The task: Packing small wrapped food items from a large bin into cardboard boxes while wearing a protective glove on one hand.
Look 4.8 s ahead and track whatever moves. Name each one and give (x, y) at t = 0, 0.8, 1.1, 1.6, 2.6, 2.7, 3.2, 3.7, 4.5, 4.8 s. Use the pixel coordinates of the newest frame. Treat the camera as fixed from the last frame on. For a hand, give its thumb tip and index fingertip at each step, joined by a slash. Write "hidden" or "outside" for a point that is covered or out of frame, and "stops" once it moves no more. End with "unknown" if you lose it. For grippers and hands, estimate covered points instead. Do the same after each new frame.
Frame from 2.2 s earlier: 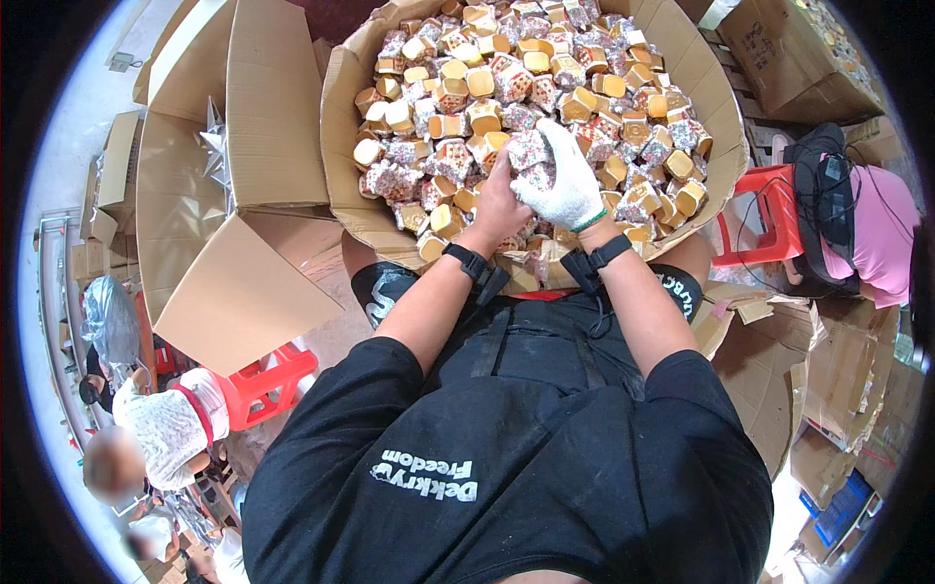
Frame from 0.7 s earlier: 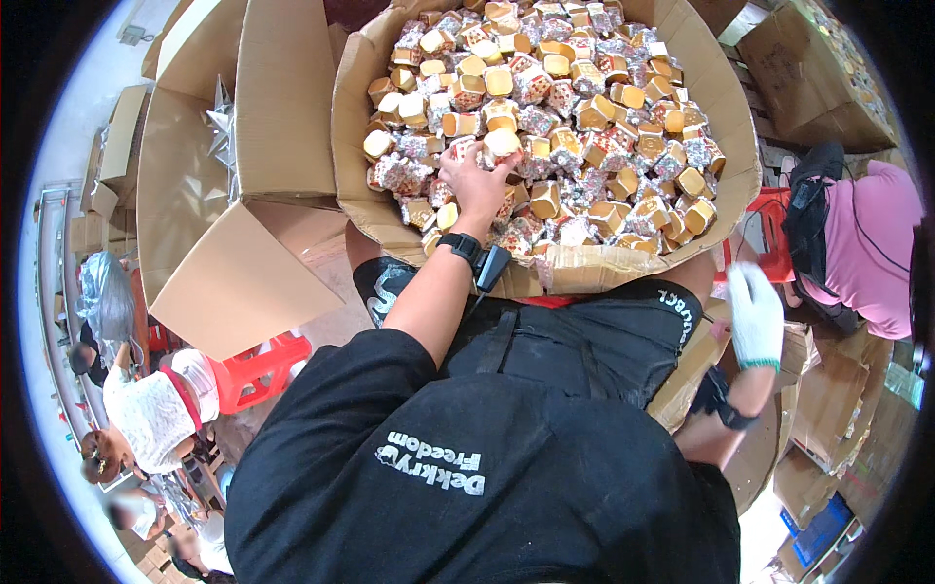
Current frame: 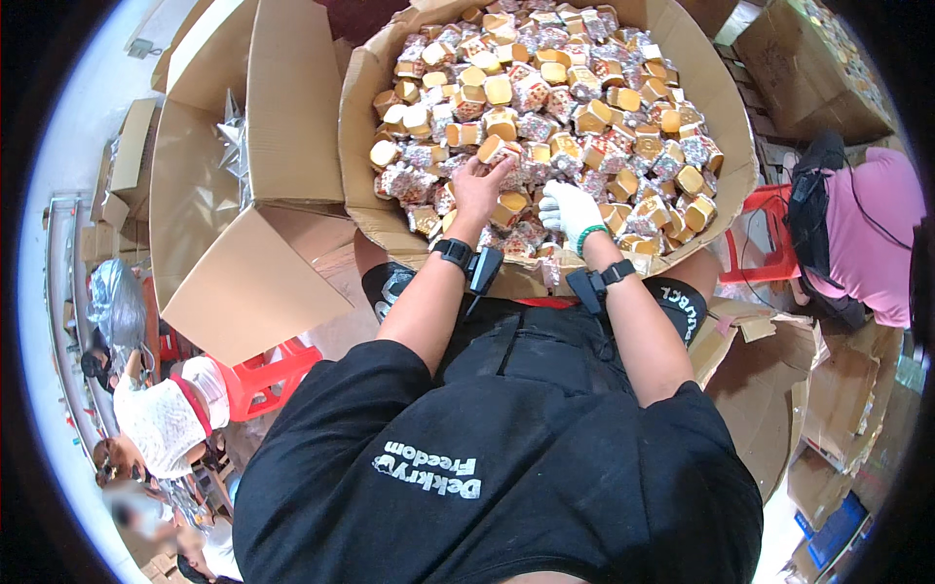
wrapped gingerbread house: (498, 152) (532, 165) (513, 163) (532, 155) (525, 162) (529, 164) (526, 167) (532, 171) (538, 170) (548, 192)
wrapped gingerbread house: hidden hidden (539, 195) (540, 197) (521, 196) (524, 198) (529, 203) (535, 208) (522, 195) (522, 205)
left hand: (509, 163)/(497, 159) (541, 179)/(540, 171) (515, 165)/(525, 169) (518, 166)/(524, 174) (499, 154)/(508, 159) (505, 154)/(513, 153) (507, 160)/(516, 168) (516, 166)/(516, 171) (538, 188)/(512, 164) (540, 214)/(528, 180)
right hand: (547, 181)/(540, 193) (562, 173)/(571, 162) (545, 178)/(558, 170) (563, 180)/(563, 171) (553, 190)/(550, 177) (555, 192)/(552, 179) (551, 180)/(556, 172) (553, 178)/(560, 171) (579, 159)/(546, 174) (576, 158)/(527, 174)

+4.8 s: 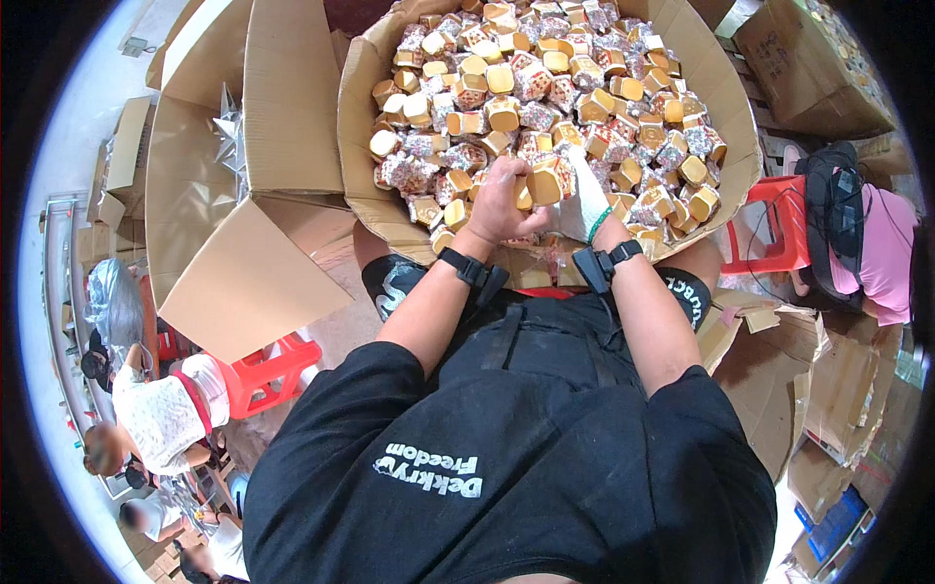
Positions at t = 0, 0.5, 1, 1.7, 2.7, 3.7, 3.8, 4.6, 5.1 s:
wrapped gingerbread house: (549, 181) (550, 184) (525, 179) (530, 168) (542, 174) (538, 142) (544, 148) (794, 269) hidden
wrapped gingerbread house: (523, 194) (528, 194) (527, 196) (526, 199) (545, 210) (538, 182) (542, 188) (781, 289) hidden
left hand: (542, 203)/(529, 169) (544, 205)/(533, 172) (540, 188)/(511, 149) (503, 165)/(523, 172) (506, 161)/(521, 167) (522, 141)/(554, 146) (531, 143)/(565, 149) (532, 224)/(519, 187) (524, 219)/(519, 191)
right hand: (577, 147)/(527, 163) (571, 149)/(533, 158) (556, 164)/(555, 150) (517, 211)/(545, 153) (573, 147)/(563, 167) (523, 219)/(565, 115) (529, 215)/(573, 119) (759, 290)/(790, 270) (677, 220)/(687, 202)

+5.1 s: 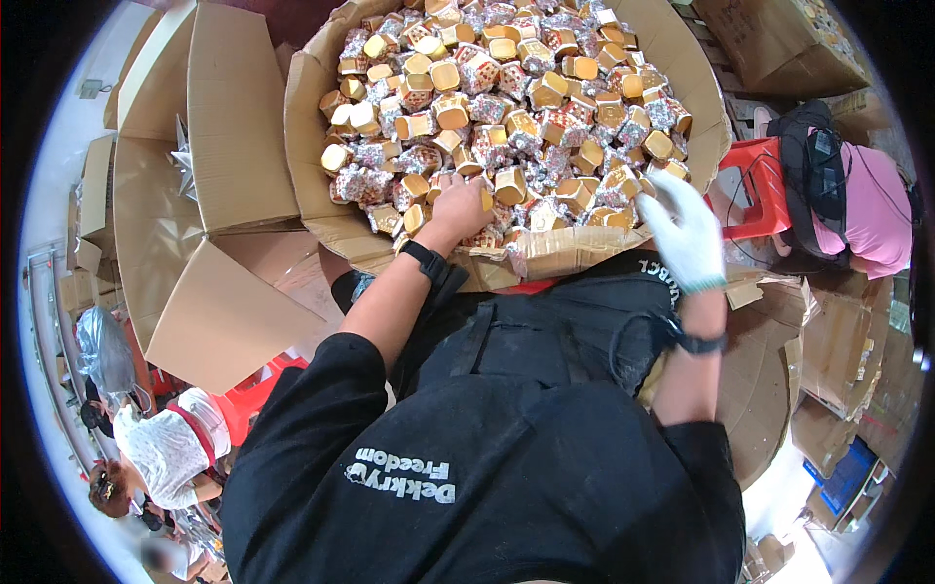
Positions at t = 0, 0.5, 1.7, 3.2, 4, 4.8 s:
wrapped gingerbread house: (479, 197) (468, 167) (471, 147) (501, 170) (500, 169) (491, 153)
wrapped gingerbread house: hidden (566, 172) (483, 170) (505, 203) (502, 202) (489, 186)
left hand: (488, 214)/(480, 185) (482, 166)/(466, 162) (446, 143)/(458, 135) (490, 165)/(480, 150) (473, 156)/(485, 156) (465, 149)/(495, 147)
right hand: (644, 203)/(655, 183) (558, 178)/(570, 171) (474, 190)/(488, 178) (538, 146)/(529, 162) (524, 155)/(522, 167) (525, 155)/(524, 154)

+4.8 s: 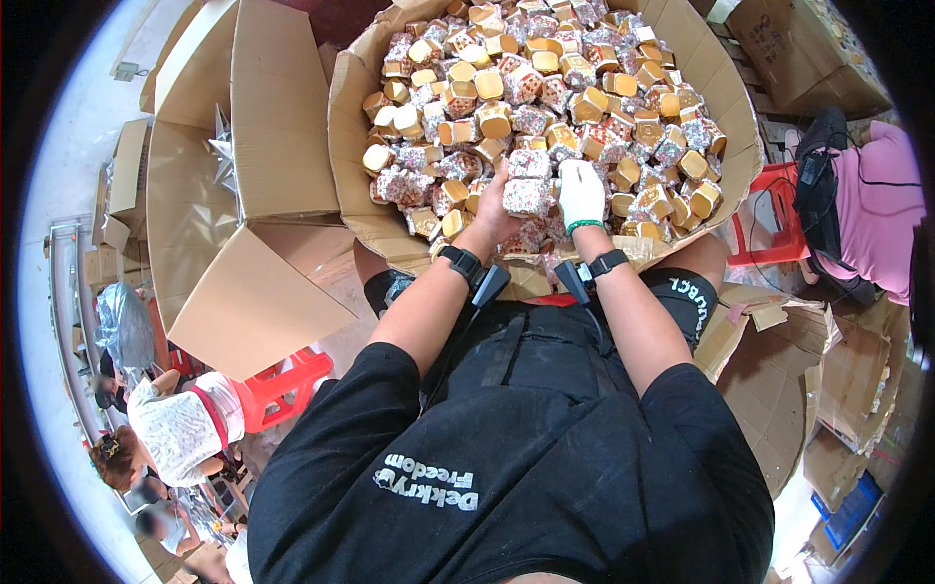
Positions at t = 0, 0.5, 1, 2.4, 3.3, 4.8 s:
wrapped gingerbread house: hidden hidden hidden (495, 123) (508, 142) (523, 167)
wrapped gingerbread house: hidden hidden hidden hidden (521, 183) (549, 171)
left hand: (503, 160)/(533, 159) (503, 164)/(530, 161) (504, 168)/(534, 170) (488, 142)/(499, 108) (496, 151)/(509, 151) (532, 182)/(537, 175)
right hand: (562, 168)/(561, 168) (557, 168)/(555, 165) (512, 202)/(550, 145) (704, 275)/(723, 246) (537, 168)/(538, 165) (569, 153)/(559, 144)

